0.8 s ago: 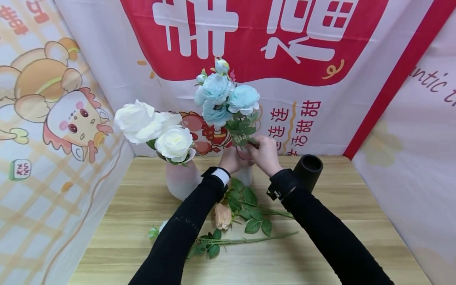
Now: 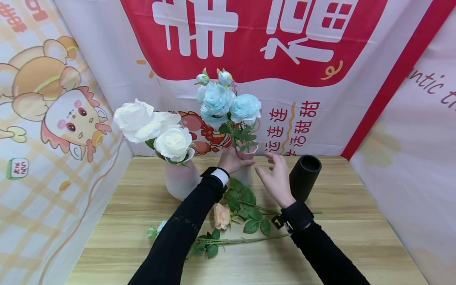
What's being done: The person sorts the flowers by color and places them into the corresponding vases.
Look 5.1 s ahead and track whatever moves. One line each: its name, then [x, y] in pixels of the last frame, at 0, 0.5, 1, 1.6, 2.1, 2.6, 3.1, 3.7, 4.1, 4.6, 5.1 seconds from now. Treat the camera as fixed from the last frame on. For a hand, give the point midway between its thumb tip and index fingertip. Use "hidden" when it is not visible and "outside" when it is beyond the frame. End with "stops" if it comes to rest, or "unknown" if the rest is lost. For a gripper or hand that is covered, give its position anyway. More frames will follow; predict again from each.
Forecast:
light blue peony stem: [208, 242] [208, 242] [208, 242] [208, 242] [208, 242] [218, 243] [228, 244] [246, 248] [255, 229] [270, 211] [294, 158]
right hand: [257, 160] [249, 185] [237, 217] [231, 232] [228, 237] [243, 237] [263, 234] [273, 222] [290, 209] [304, 193] [307, 177]

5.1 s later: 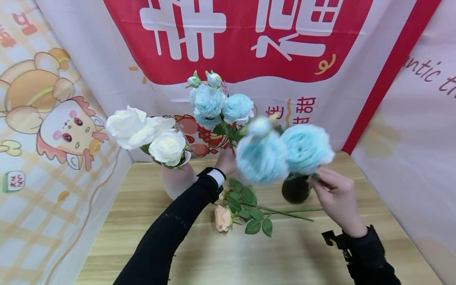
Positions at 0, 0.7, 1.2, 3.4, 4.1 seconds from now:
light blue peony stem: [289, 156] [360, 93] [374, 82] [238, 134] [238, 134]
left hand: [243, 151] [244, 149] [243, 149] [246, 160] [254, 186]
right hand: [302, 175] [304, 139] [310, 119] [253, 166] [267, 209]

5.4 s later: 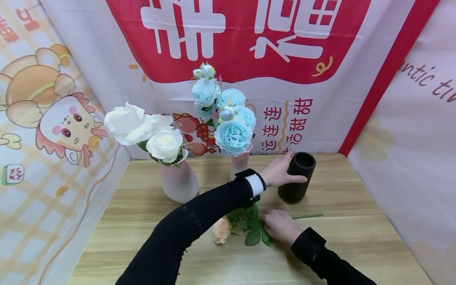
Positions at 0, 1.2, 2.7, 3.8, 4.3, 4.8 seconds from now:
peach rose: [248, 209] [249, 213] [259, 229] hidden [380, 127] [389, 118]
right hand: [262, 222] [262, 221] [276, 213] unknown

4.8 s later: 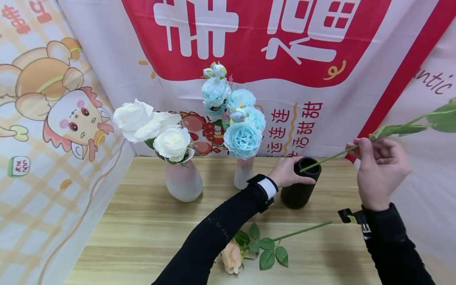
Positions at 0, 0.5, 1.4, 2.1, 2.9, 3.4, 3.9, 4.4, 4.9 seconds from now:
peach rose: [406, 127] [384, 119] [308, 130] [313, 152] stops
right hand: [358, 140] [335, 144] [300, 156] [313, 176] [296, 210] [283, 225] [276, 238] stops

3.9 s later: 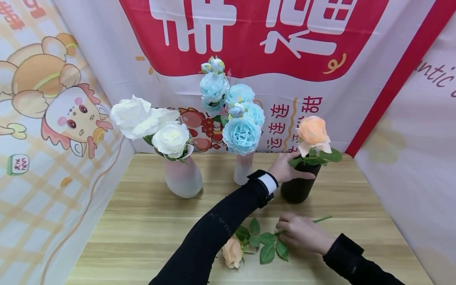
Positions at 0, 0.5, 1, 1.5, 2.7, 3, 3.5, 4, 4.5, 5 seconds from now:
peach rose: [261, 240] [261, 241] [262, 243] [264, 248] [287, 222] [313, 209] [337, 157] [388, 135] [411, 138] [422, 135]
right hand: [276, 233] [276, 234] [279, 235] [284, 236] [299, 214] [308, 204] [322, 184] [349, 167] [372, 149] [385, 138]

